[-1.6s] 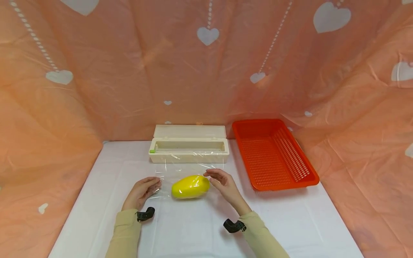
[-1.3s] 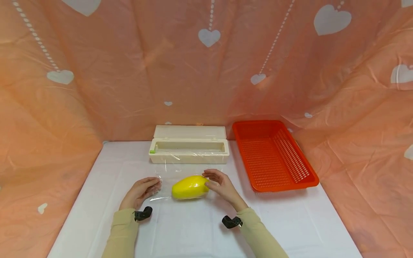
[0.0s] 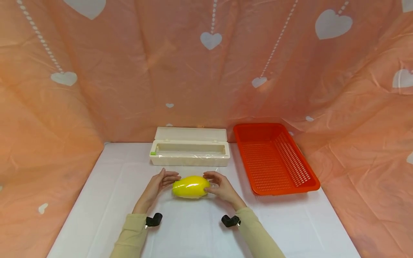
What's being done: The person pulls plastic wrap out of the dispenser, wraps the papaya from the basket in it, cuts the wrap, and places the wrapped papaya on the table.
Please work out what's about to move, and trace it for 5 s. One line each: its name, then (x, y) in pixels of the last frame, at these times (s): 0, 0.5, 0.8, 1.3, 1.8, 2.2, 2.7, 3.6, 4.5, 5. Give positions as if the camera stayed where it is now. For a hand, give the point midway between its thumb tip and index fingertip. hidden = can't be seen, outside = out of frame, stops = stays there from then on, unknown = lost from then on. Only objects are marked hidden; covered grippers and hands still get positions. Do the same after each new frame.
yellow papaya: (191, 187) (190, 187) (190, 187) (191, 186) (191, 185) (191, 183) (190, 175) (190, 173) (191, 172) (191, 170)
sheet of clear plastic wrap: (189, 181) (189, 180) (189, 180) (190, 181) (190, 179) (190, 178) (190, 172) (191, 171) (190, 171) (189, 168)
left hand: (169, 171) (168, 172) (166, 172) (170, 178) (171, 183) (171, 178) (171, 170) (170, 171) (162, 179) (157, 169)
right hand: (202, 182) (201, 182) (202, 181) (203, 184) (204, 184) (204, 179) (204, 171) (211, 173) (211, 168) (214, 167)

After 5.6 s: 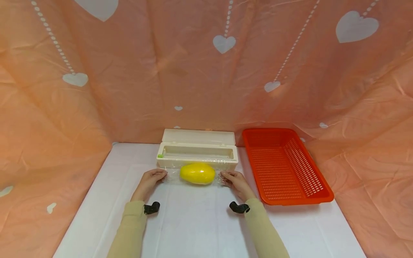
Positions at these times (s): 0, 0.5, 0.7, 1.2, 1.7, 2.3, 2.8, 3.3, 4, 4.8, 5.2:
left hand: (164, 173) (164, 174) (165, 173) (165, 172) (161, 173) (162, 164) stops
right hand: (219, 174) (220, 174) (221, 174) (222, 174) (225, 173) (226, 174) (228, 176) (214, 165) (172, 144) (161, 150) (159, 152)

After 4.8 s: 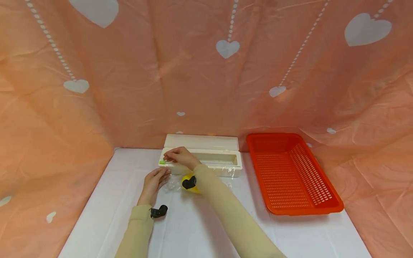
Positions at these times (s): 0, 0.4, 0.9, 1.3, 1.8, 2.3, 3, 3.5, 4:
small green slide cutter: (162, 162) (163, 162) (162, 162) (163, 162) (166, 162) (166, 163) (167, 163) (168, 163) (176, 163)
right hand: (163, 155) (161, 157) (160, 162) (161, 162) (165, 163) (165, 163) (165, 163) (167, 164) (174, 165)

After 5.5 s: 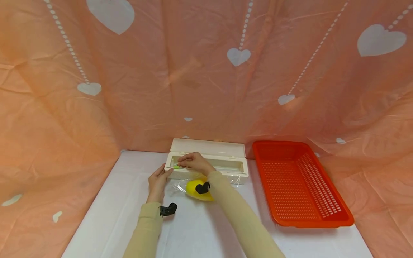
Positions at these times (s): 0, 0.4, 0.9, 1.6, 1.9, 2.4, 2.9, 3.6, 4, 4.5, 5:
small green slide cutter: (177, 167) (175, 166) (179, 167) (203, 170) (204, 170) (204, 170) (203, 170) (205, 169) (214, 170) (223, 171) (223, 171)
right hand: (177, 163) (173, 165) (177, 167) (202, 169) (204, 162) (202, 163) (202, 167) (204, 168) (212, 169) (222, 169) (221, 169)

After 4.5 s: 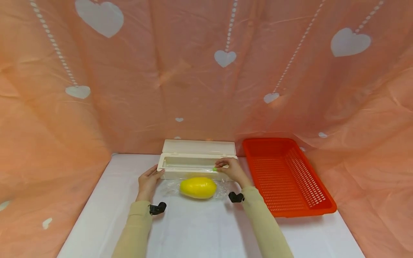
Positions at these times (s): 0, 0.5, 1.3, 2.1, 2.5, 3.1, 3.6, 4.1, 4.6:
small green slide cutter: (215, 169) (215, 168) (223, 168) (232, 168) (233, 168) (236, 169) stops
left hand: (160, 168) (159, 168) (159, 168) (159, 168) (158, 168) (158, 169) (159, 173) (162, 177) (158, 178)
right hand: (214, 167) (213, 167) (222, 168) (228, 167) (231, 165) (233, 175) (225, 186) stops

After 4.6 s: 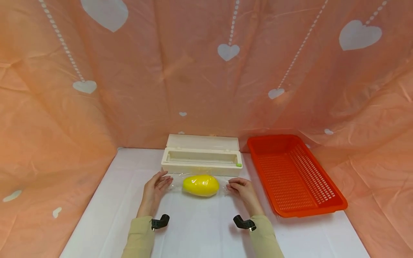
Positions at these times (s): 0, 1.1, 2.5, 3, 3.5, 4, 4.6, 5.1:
yellow papaya: (201, 185) (203, 190) (205, 194) (204, 193) (205, 195) (204, 198) stops
sheet of clear plastic wrap: (200, 184) (201, 190) (206, 194) (206, 193) (206, 199) (204, 202) stops
left hand: (162, 172) (168, 197) (174, 190) (177, 183) (179, 179) (191, 190) (196, 190) (196, 188)
right hand: (227, 183) (227, 182) (224, 187) (224, 192) (211, 188) (208, 197) (209, 199) (210, 211)

